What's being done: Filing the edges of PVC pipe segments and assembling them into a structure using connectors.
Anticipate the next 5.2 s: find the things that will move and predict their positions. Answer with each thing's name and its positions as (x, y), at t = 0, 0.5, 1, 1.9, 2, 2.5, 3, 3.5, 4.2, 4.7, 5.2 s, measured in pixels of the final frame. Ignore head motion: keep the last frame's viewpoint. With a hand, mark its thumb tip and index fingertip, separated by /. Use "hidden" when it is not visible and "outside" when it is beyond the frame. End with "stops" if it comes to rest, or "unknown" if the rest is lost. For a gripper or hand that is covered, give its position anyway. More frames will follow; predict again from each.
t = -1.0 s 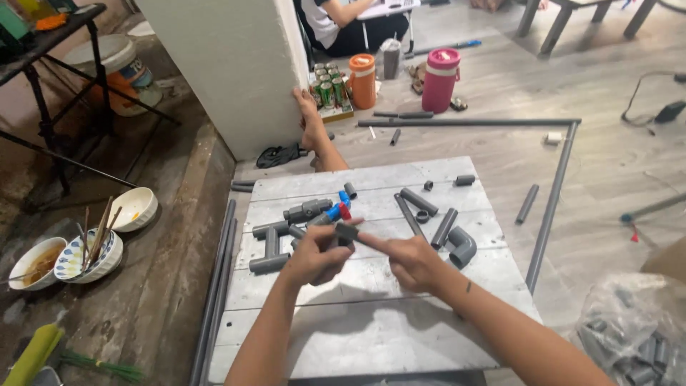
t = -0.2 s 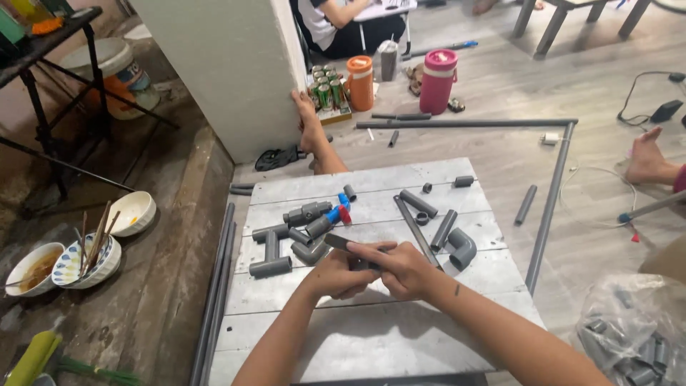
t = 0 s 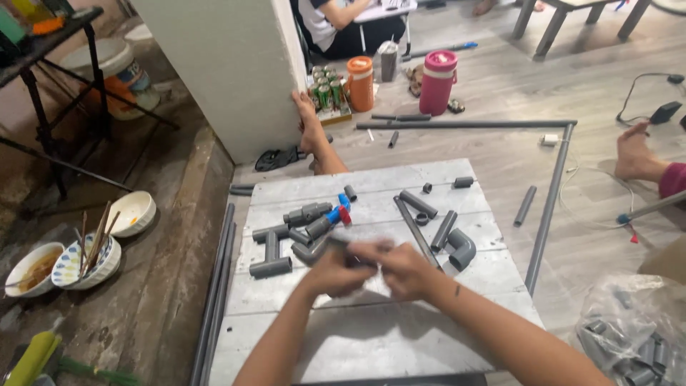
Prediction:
flat metal file: (345, 246) (340, 251) (349, 244) (340, 247) (335, 253) (346, 246) (336, 264) (374, 230) (377, 227) (350, 230) (348, 220)
short gray PVC pipe with angled end: (356, 262) (350, 264) (330, 252) (338, 255) (341, 261) (332, 253) (358, 256) (341, 242) (338, 248) (329, 242) (351, 244)
left hand: (371, 273)/(373, 269) (365, 276)/(378, 258) (351, 260)/(352, 255) (355, 267)/(368, 232) (356, 273)/(371, 238) (354, 265)/(361, 225) (367, 281)/(373, 236) (357, 260)/(358, 225) (331, 222)/(350, 207) (327, 222)/(343, 206) (358, 234)/(367, 219)
right hand: (384, 279)/(344, 241) (379, 277)/(347, 248) (393, 277)/(357, 242) (378, 270)/(347, 242) (377, 279)/(343, 246) (386, 271)/(351, 238) (376, 281)/(342, 250) (393, 253)/(369, 218) (388, 241)/(374, 213) (374, 247)/(353, 227) (369, 247)/(353, 220)

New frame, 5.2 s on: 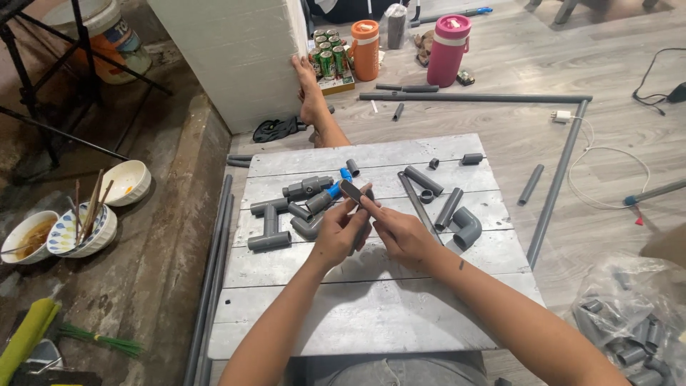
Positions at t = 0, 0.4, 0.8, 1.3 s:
short gray PVC pipe with angled end: (358, 220) (343, 210) (359, 222) (358, 221)
left hand: (366, 210)/(375, 195) (355, 204)/(362, 187) (368, 213)/(376, 195) (367, 216)/(371, 194)

